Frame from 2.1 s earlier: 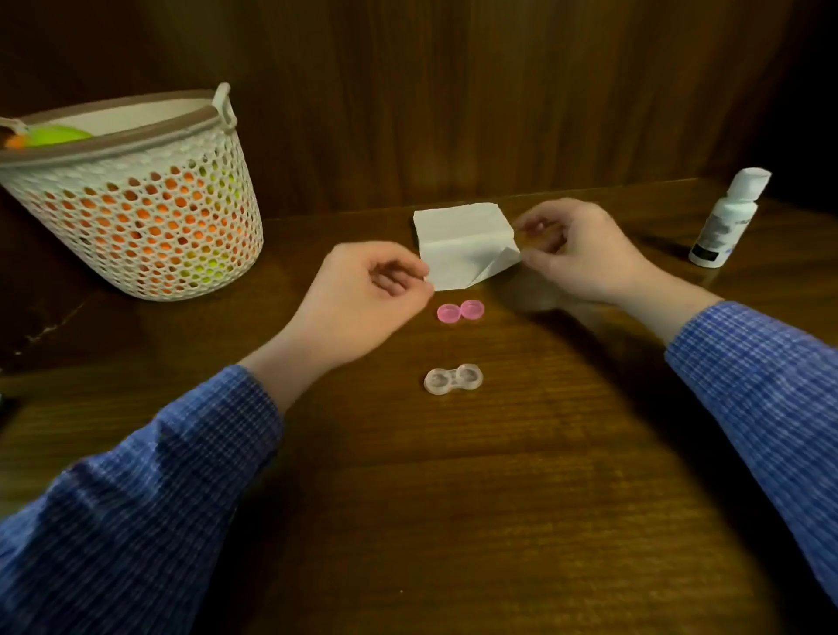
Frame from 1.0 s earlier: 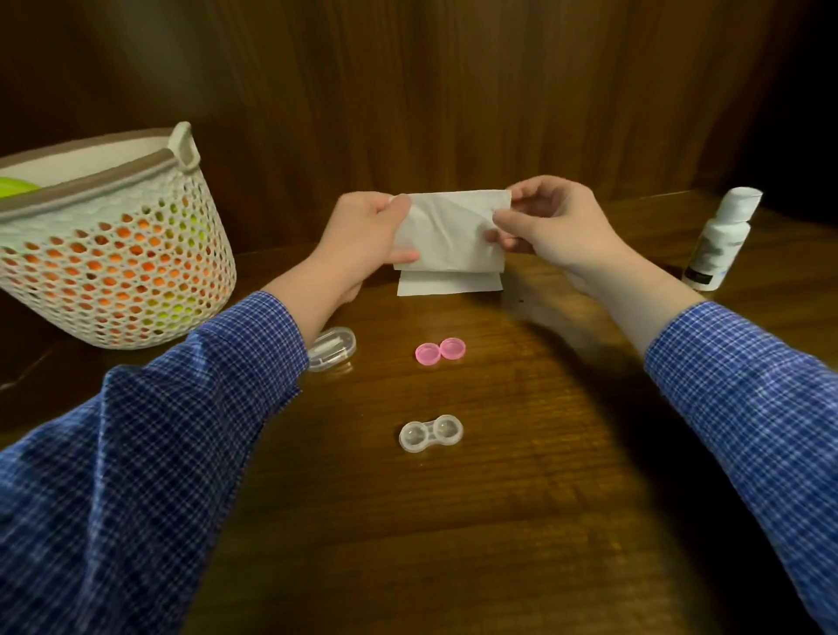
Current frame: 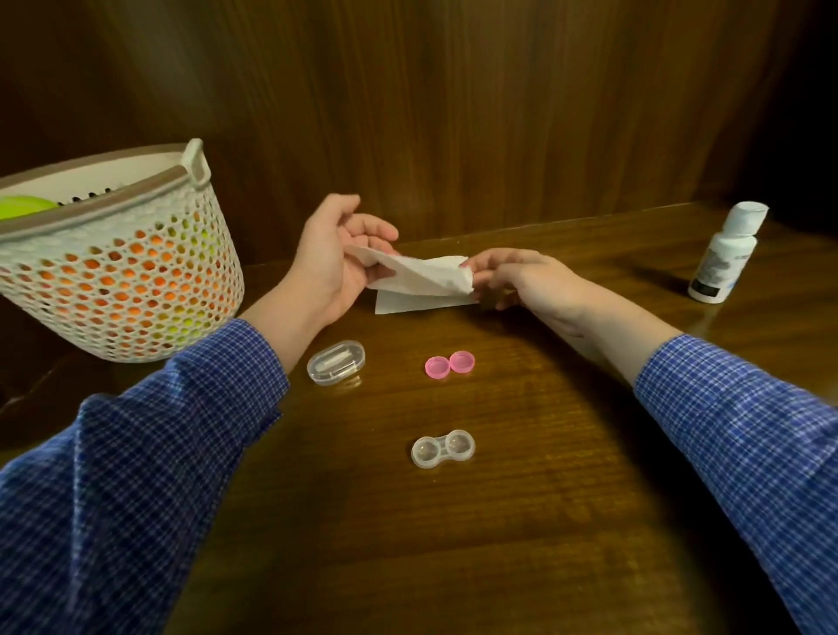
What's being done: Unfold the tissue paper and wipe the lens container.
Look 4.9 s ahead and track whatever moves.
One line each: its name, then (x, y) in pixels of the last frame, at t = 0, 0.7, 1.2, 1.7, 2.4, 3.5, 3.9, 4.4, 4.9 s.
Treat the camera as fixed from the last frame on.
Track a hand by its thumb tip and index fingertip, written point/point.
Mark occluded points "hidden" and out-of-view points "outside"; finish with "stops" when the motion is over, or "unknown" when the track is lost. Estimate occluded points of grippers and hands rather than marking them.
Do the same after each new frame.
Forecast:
white tissue sheet: (422, 275) (430, 212) (416, 282) (378, 385) (439, 431) (424, 420) (411, 404) (437, 435) (446, 420)
left hand: (355, 202)/(394, 237) (342, 109)/(382, 125) (356, 237)/(355, 246) (273, 359)/(274, 273) (289, 391)/(351, 397) (374, 383)/(387, 410) (374, 375)/(384, 347) (348, 412)/(369, 427) (401, 427)/(400, 369)
right hand: (480, 277)/(459, 275) (483, 242)/(458, 241) (482, 228)/(458, 228) (473, 359)/(443, 359) (534, 323)/(489, 375) (450, 393)/(442, 382) (437, 413)/(407, 388) (484, 389)/(457, 407) (446, 408)/(446, 383)

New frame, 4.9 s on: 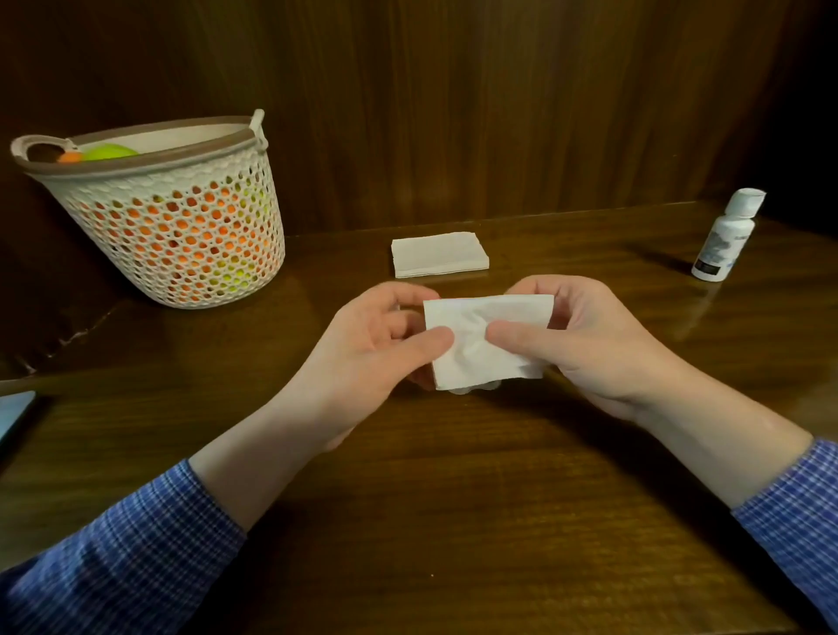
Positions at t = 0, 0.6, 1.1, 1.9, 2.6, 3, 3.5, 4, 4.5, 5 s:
white tissue sheet: (484, 340) (481, 351) (478, 346) (535, 308) (504, 379) (508, 354) (503, 357) (512, 358) (523, 321) (505, 383)
clear double-well contact lens case: (475, 388) (475, 388) (475, 388) (475, 388) (457, 386) (458, 343) (451, 338) (457, 344) (447, 326) (462, 364)
left hand: (449, 340)/(445, 301) (453, 345)/(460, 344) (434, 331)/(464, 325) (463, 377)/(447, 315) (468, 390)/(468, 379) (463, 364)/(471, 339) (456, 355)/(480, 349) (463, 364)/(475, 351) (449, 344)/(472, 356) (463, 370)/(478, 391)
right hand: (485, 331)/(485, 312) (479, 335)/(469, 313) (505, 330)/(479, 316) (514, 305)/(515, 299) (479, 395)/(462, 382) (479, 355)/(463, 337) (485, 356)/(461, 338) (470, 364)/(455, 360) (502, 325)/(479, 309) (479, 378)/(458, 373)

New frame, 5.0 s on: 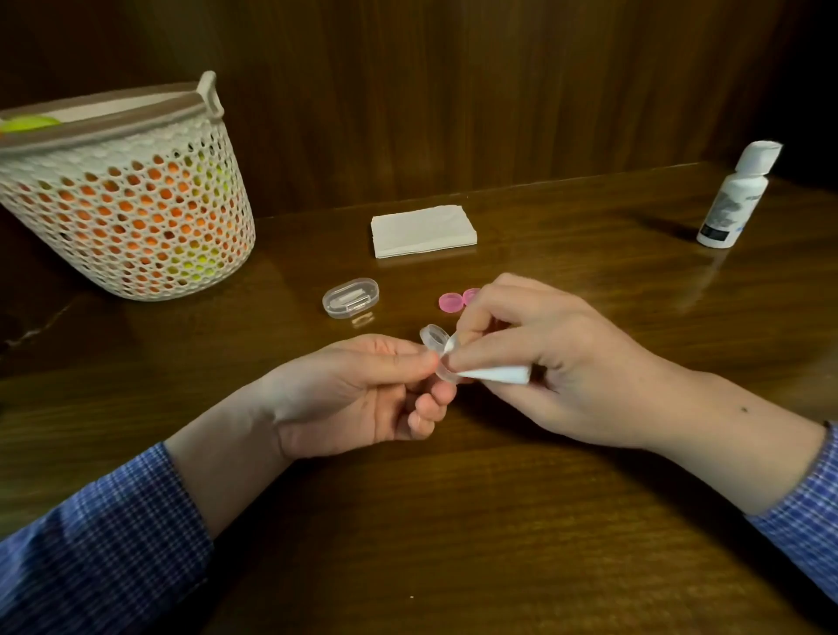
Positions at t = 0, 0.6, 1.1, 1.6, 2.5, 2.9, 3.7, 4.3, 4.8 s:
white tissue sheet: (492, 372) (499, 358) (508, 350) (493, 341) (500, 358) (505, 343) (495, 351) (492, 360) (510, 313)
clear double-well contact lens case: (441, 354) (440, 338) (445, 335) (437, 354) (456, 342) (454, 366) (435, 334) (437, 333) (429, 320)
left hand: (444, 359)/(461, 384) (443, 359)/(461, 344) (421, 303)/(469, 341) (438, 344)/(472, 342) (451, 355)/(452, 302) (446, 370)/(463, 330) (436, 321)/(462, 321) (433, 325)/(460, 322) (426, 311)/(454, 303)
right hand: (463, 368)/(439, 362) (454, 365)/(436, 358) (475, 351)/(456, 344) (460, 349)/(438, 331) (468, 347)/(433, 331) (467, 363)/(443, 366) (451, 362)/(425, 351) (446, 374)/(423, 359) (472, 307)/(455, 305)

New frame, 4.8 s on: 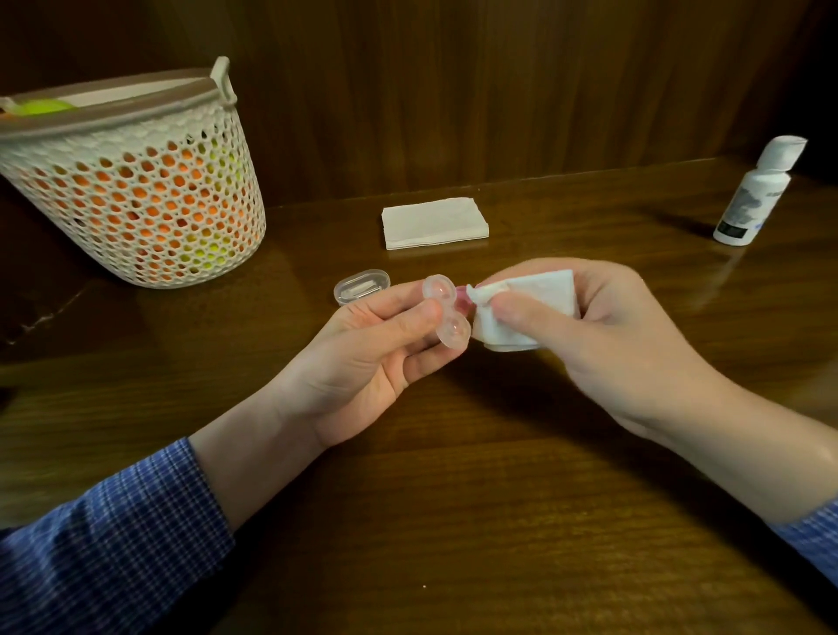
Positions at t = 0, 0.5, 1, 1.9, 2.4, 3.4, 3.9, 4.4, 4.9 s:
white tissue sheet: (526, 306) (515, 321) (506, 332) (506, 371) (503, 381) (528, 313) (517, 351) (507, 379) (519, 327)
clear double-well contact lens case: (446, 312) (453, 312) (450, 307) (451, 340) (451, 347) (449, 325) (459, 332) (458, 329) (467, 337)
left hand: (441, 303)/(469, 296) (447, 322)/(463, 288) (450, 320)/(455, 278) (462, 332)/(476, 343) (452, 338)/(489, 334) (446, 320)/(471, 310) (455, 339)/(471, 334) (462, 342)/(468, 323) (443, 298)/(481, 341)
right hand: (488, 300)/(471, 298) (476, 315)/(463, 328) (476, 322)/(458, 328) (485, 359)/(450, 340) (473, 373)/(438, 348) (486, 321)/(475, 312) (468, 333)/(457, 345) (470, 345)/(465, 353) (485, 321)/(479, 313)

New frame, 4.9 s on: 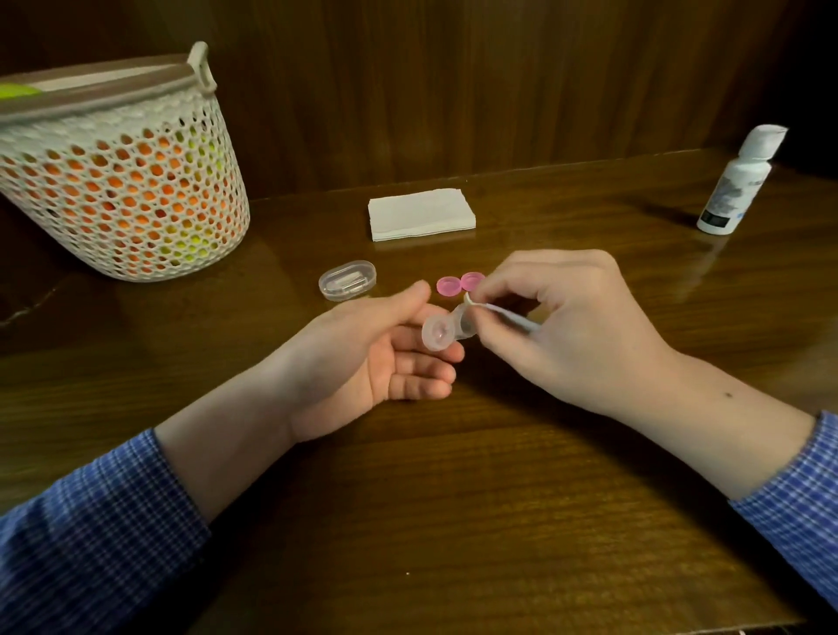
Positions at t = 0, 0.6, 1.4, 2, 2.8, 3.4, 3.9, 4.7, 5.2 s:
white tissue sheet: (503, 316) (493, 351) (489, 343) (484, 345) (505, 342) (498, 359) (516, 313) (500, 334) (504, 331)
clear double-well contact lens case: (452, 326) (447, 357) (450, 341) (451, 338) (447, 324) (445, 314) (463, 318) (451, 318) (441, 314)
left hand: (426, 287)/(466, 330) (441, 340)/(471, 338) (440, 332)/(461, 304) (444, 337)/(463, 296) (432, 314)/(458, 292) (439, 302)/(447, 266) (429, 289)/(461, 298) (440, 322)/(462, 296) (440, 306)/(472, 280)
right hand: (469, 310)/(463, 302) (460, 324)/(450, 324) (467, 322)/(452, 318) (463, 332)/(447, 323) (452, 330)/(448, 329) (454, 346)/(448, 343) (479, 299)/(477, 305) (463, 313)/(451, 309) (475, 308)/(470, 310)

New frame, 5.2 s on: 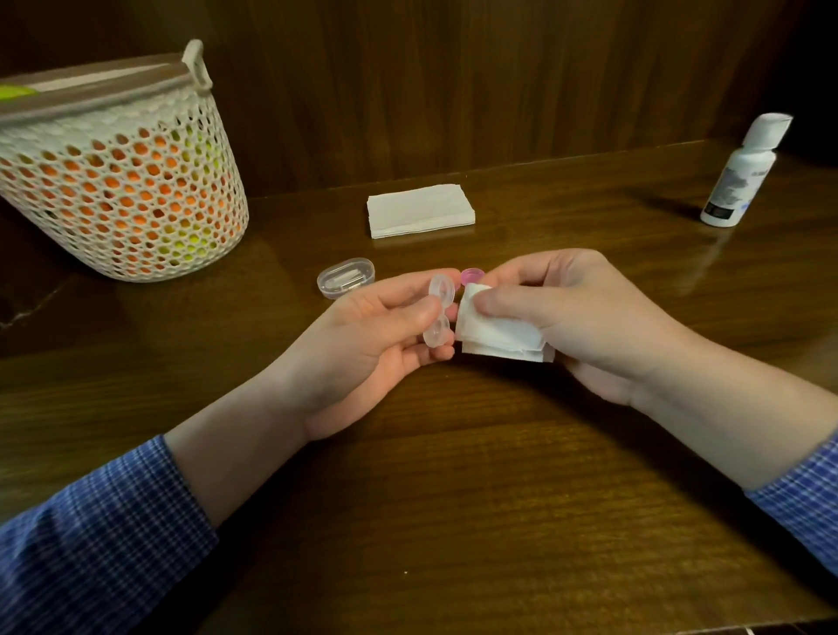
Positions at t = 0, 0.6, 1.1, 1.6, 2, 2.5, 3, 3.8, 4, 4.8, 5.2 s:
white tissue sheet: (503, 327) (506, 352) (501, 347) (501, 338) (499, 321) (497, 320) (497, 344) (525, 314) (517, 306) (491, 324) (488, 333)
clear double-well contact lens case: (439, 310) (449, 324) (435, 310) (445, 319) (443, 319) (444, 322) (433, 305) (404, 333) (406, 334) hidden hidden
pink lens case cap: (473, 275) (473, 275) (473, 275) (473, 275) (473, 275) (473, 275) (473, 275) (473, 275) (468, 277) (422, 282) (417, 290)
left hand: (437, 303)/(469, 275) (447, 322)/(479, 306) (434, 301)/(458, 292) (434, 317)/(457, 302) (430, 298)/(465, 303) (429, 300)/(464, 310) (414, 288)/(434, 282) (419, 339)/(421, 319) (420, 334)/(420, 319) (413, 281)/(457, 306) (416, 278)/(462, 304)
right hand: (473, 304)/(468, 306) (461, 339)/(450, 348) (457, 320)/(451, 326) (452, 318)/(446, 325) (459, 316)/(440, 311) (452, 317)/(440, 292) (454, 342)/(443, 308) (473, 280)/(496, 268) (462, 285)/(475, 265) (432, 310)/(420, 272) (428, 320)/(408, 278)

